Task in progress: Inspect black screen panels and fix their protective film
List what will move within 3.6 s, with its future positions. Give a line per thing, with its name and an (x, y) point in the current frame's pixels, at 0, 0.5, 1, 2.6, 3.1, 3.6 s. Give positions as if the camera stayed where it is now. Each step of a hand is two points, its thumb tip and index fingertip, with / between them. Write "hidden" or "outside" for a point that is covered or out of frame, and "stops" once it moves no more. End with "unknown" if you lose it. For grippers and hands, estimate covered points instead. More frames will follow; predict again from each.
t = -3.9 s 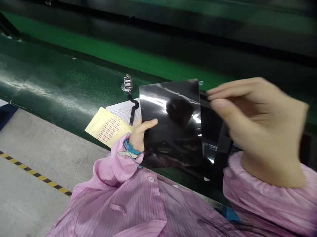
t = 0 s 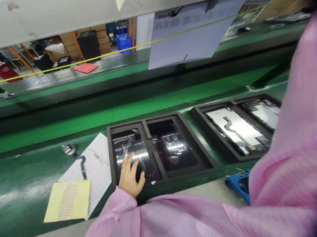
black screen panel with protective film: (172, 145) (172, 145) hidden (130, 179) (121, 169) (117, 168)
left hand: (140, 172)/(138, 161) (145, 176)/(145, 164) (143, 175)/(139, 160) (114, 211)/(119, 194) unknown

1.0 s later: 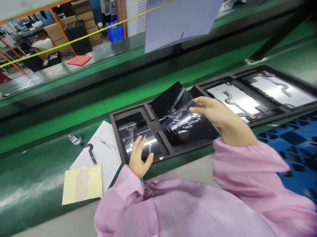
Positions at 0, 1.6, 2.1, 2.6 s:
black screen panel with protective film: hidden (141, 150) (130, 146) (126, 142)
left hand: (150, 153)/(145, 140) (129, 181)/(130, 168) unknown

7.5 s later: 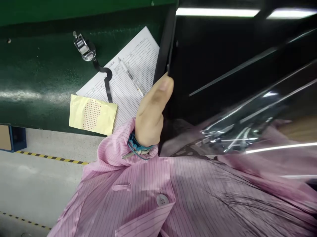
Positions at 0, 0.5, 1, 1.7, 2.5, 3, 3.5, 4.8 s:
black screen panel with protective film: hidden hidden (190, 80) (202, 4) outside stops
black screen panel with protective film: hidden (185, 93) (253, 75) outside outside stops
black two-slot foam tray: (166, 46) (166, 46) (166, 46) (250, 4) outside stops
black two-slot foam tray: hidden outside outside outside outside (310, 90) (246, 81) (246, 81)
black screen panel with silver back and protective film: hidden outside outside outside outside (256, 87) (200, 85) (200, 85)

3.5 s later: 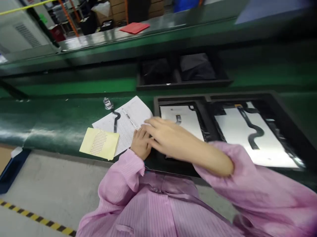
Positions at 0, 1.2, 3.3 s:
left hand: (153, 139)/(153, 130) (152, 145)/(152, 138) (151, 112)/(164, 114)
right hand: (146, 136)/(141, 132) (109, 106)/(108, 100) (210, 127)/(207, 131)

